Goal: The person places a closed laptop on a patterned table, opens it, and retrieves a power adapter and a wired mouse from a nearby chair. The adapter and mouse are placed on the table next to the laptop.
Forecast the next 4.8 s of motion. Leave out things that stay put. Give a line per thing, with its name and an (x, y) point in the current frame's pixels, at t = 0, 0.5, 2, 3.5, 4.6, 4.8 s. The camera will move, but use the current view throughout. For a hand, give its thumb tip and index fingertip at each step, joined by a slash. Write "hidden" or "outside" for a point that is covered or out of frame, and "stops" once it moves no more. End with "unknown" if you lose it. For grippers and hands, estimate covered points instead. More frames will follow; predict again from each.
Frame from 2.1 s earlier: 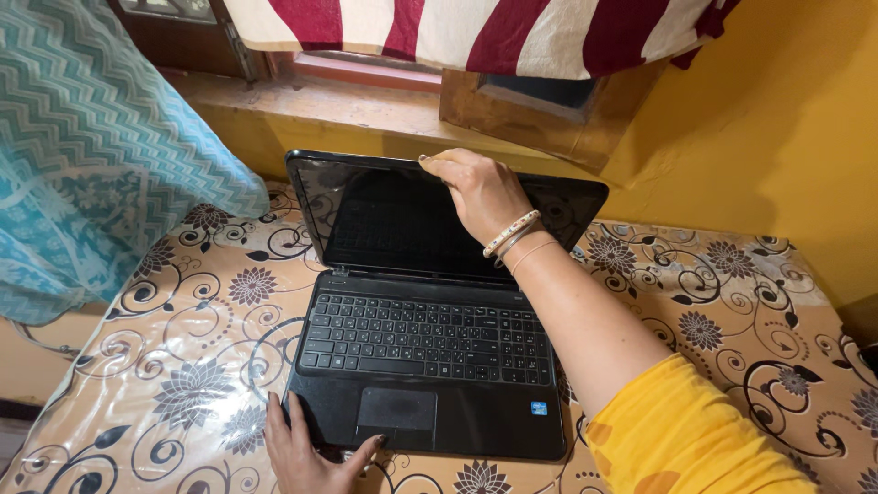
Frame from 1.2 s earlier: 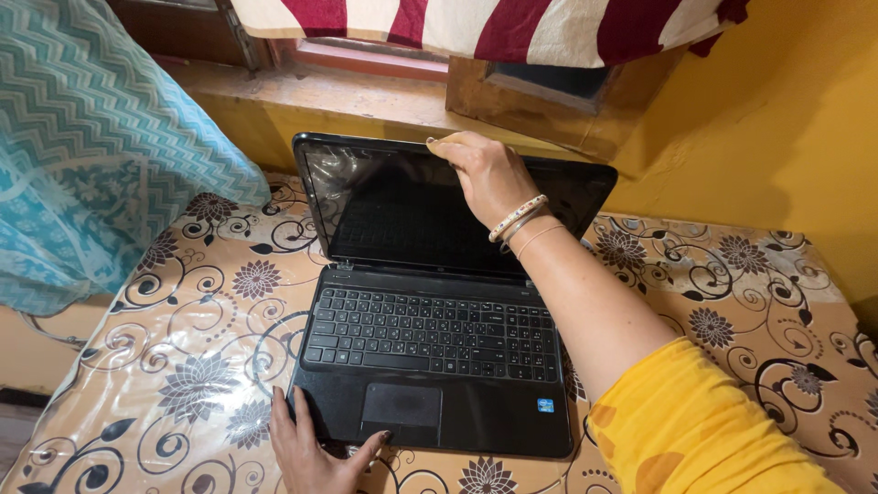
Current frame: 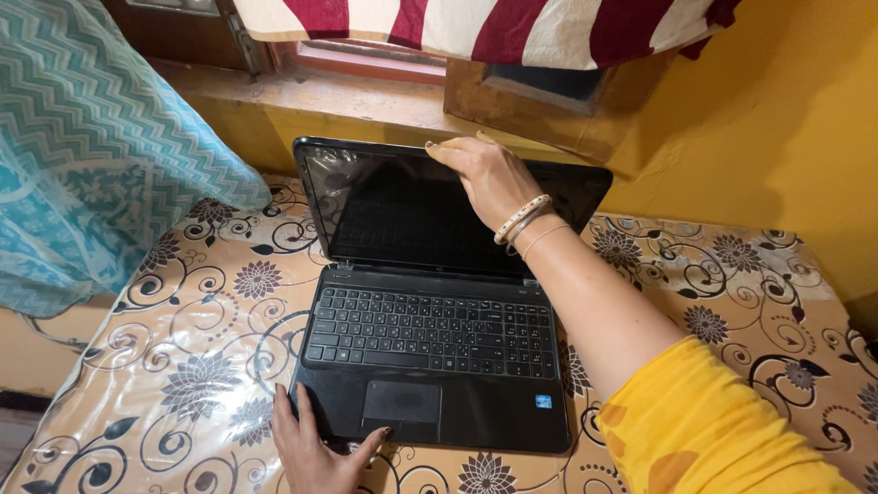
left hand: (379, 432)/(298, 387) (383, 429)/(299, 386) (236, 458)/(180, 411) outside outside outside
right hand: (461, 164)/(429, 148) (474, 184)/(443, 159) (256, 456)/(240, 411) outside outside outside

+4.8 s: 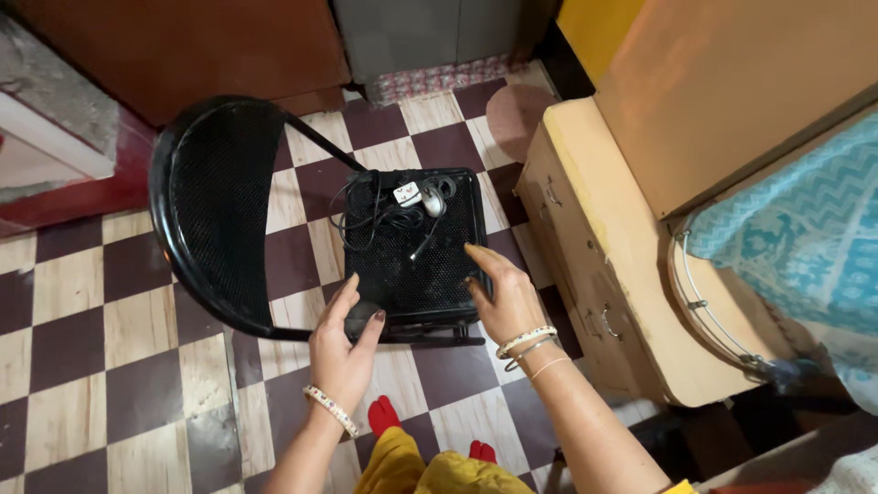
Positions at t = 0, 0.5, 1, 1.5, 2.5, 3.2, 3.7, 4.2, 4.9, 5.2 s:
black power adapter with coiled cable: (398, 209) (398, 209) (398, 209) (407, 218) (409, 214) (409, 190) (407, 192) (405, 185) (396, 201) (395, 201)
black power cord with white plug: (399, 196) (399, 196) (399, 196) (399, 196) (399, 196) (399, 196) (399, 196) (416, 201) (360, 197) (359, 209)
left hand: (380, 313)/(353, 275) (355, 238)/(336, 215) (387, 231)/(371, 213) (402, 240)/(402, 220) (403, 243)/(399, 234) (394, 246)/(385, 223) (398, 233)/(369, 212) (425, 217)/(410, 199) (374, 208)/(357, 206) (374, 223)/(355, 221)
right hand: (473, 283)/(469, 246) (432, 228)/(431, 198) (427, 227)/(427, 205) (439, 234)/(446, 207) (422, 239)/(434, 213) (441, 244)/(444, 234) (445, 246)/(450, 235) (447, 243)/(450, 233) (461, 238)/(462, 232) (462, 233)/(464, 223)

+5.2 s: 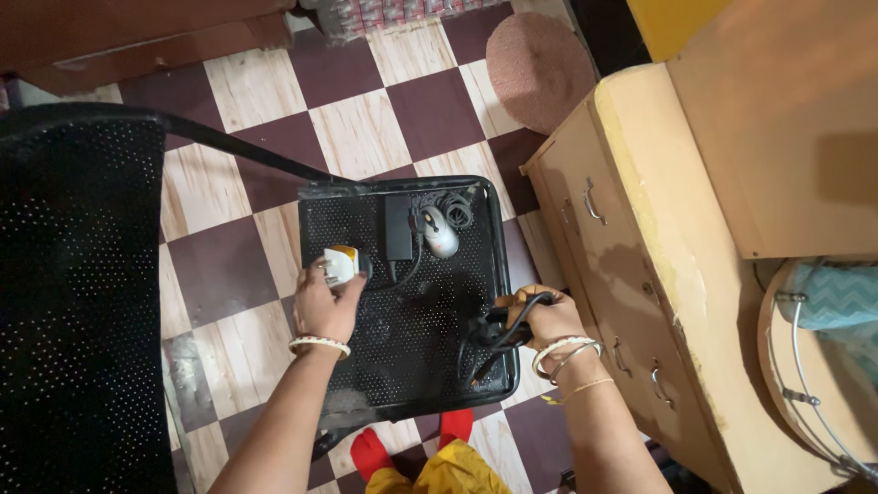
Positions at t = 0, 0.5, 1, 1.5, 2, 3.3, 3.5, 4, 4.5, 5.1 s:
black power adapter with coiled cable: (398, 228) (402, 222) (403, 215) (404, 224) (403, 217) (383, 219) (390, 234) (477, 397) outside outside
black power cord with white plug: (339, 268) (376, 273) (348, 294) (340, 279) (367, 280) stops
left hand: (362, 274)/(326, 259) (395, 288)/(368, 248) (429, 278)/(411, 266) (382, 249)/(361, 241) (422, 252)/(381, 223) (384, 232)/(367, 212) (394, 250)/(370, 215) (483, 418)/(453, 343) outside/(671, 488) outside
right hand: (512, 313)/(517, 300) (516, 298)/(518, 285) (513, 292)/(517, 283) (511, 291)/(514, 278) (509, 289)/(510, 283) (516, 271)/(521, 254) (494, 271)/(498, 256) (547, 425)/(550, 378) outside outside

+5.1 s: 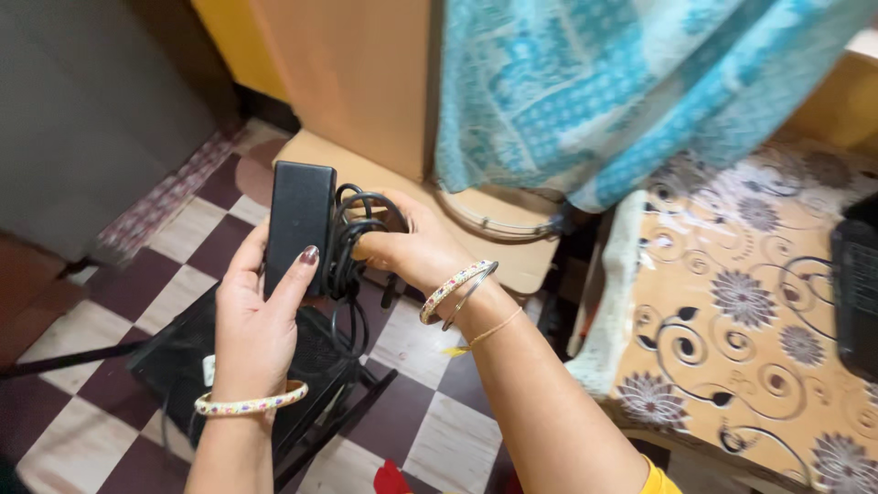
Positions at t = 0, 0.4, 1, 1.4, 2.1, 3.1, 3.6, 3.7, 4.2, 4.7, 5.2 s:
black power adapter with coiled cable: (321, 236) (495, 151) (817, 146) outside outside outside outside outside outside outside outside
left hand: (314, 252)/(300, 210) (497, 174)/(477, 115) (823, 158)/(802, 101) outside outside outside outside outside outside outside outside
right hand: (356, 242)/(341, 212) (534, 170)/(521, 111) (859, 165)/(854, 121) outside outside outside outside outside outside outside outside

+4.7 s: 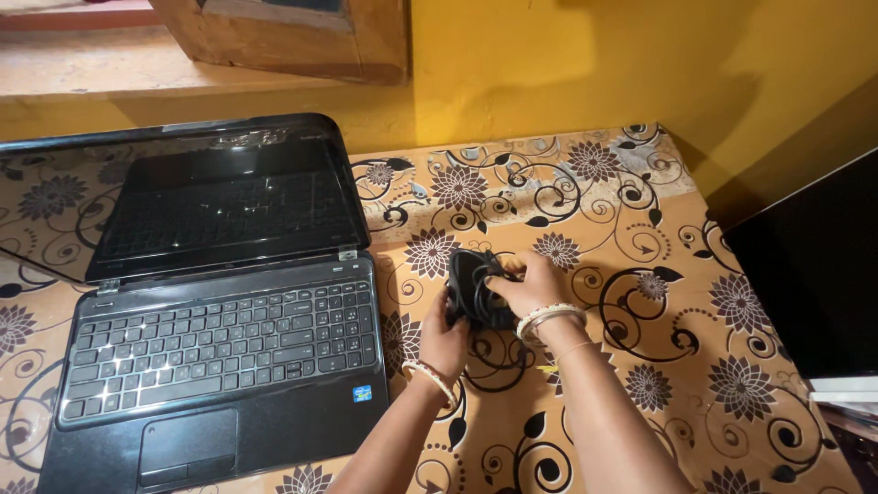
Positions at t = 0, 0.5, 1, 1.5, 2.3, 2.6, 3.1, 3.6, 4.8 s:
black laptop: (217, 281) (217, 281) (217, 281) (229, 281) (241, 271) (253, 271) (289, 253) stops
left hand: (465, 321)/(451, 287) (448, 330)/(449, 294) (299, 361)/(286, 322) (18, 471)/outside outside outside outside outside unknown
right hand: (491, 284)/(506, 270) (508, 299)/(505, 261) (406, 325)/(416, 286) (348, 335)/(378, 302) (326, 332)/(358, 299) (327, 334)/(361, 299) (174, 397)/(181, 338) outside unknown

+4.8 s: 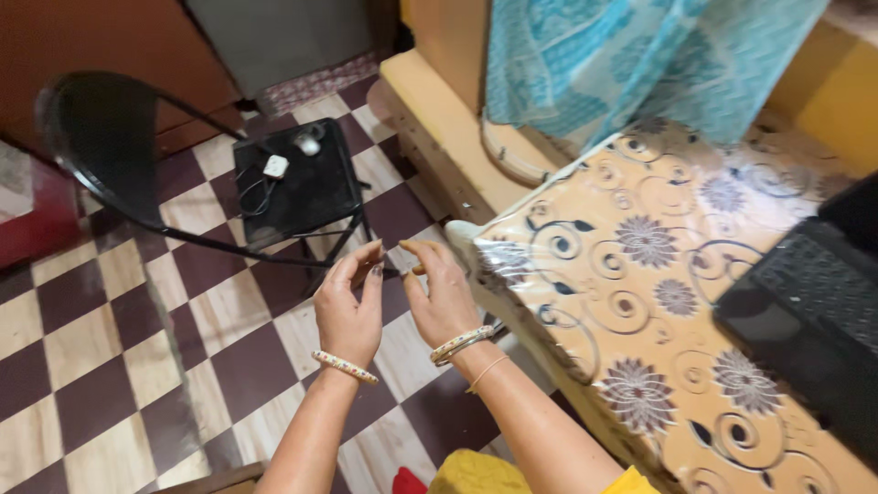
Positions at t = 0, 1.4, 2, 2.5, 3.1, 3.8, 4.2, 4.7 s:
black power cord with white plug: (270, 172) (270, 172) (270, 172) (270, 172) (269, 191) (276, 196) (271, 195) (258, 181)
left hand: (375, 268)/(375, 245) (180, 157)/(178, 143) (183, 165)/(177, 154) (235, 186)/(219, 183) (275, 210)/(252, 205) (280, 222)/(277, 222) (277, 218)/(269, 215) (257, 200)/(250, 197)
right hand: (408, 277)/(404, 245) (236, 154)/(234, 140) (230, 156)/(235, 144) (246, 171)/(254, 160) (263, 195)/(276, 175) (268, 193)/(274, 174) (267, 196)/(274, 177) (250, 181)/(268, 171)

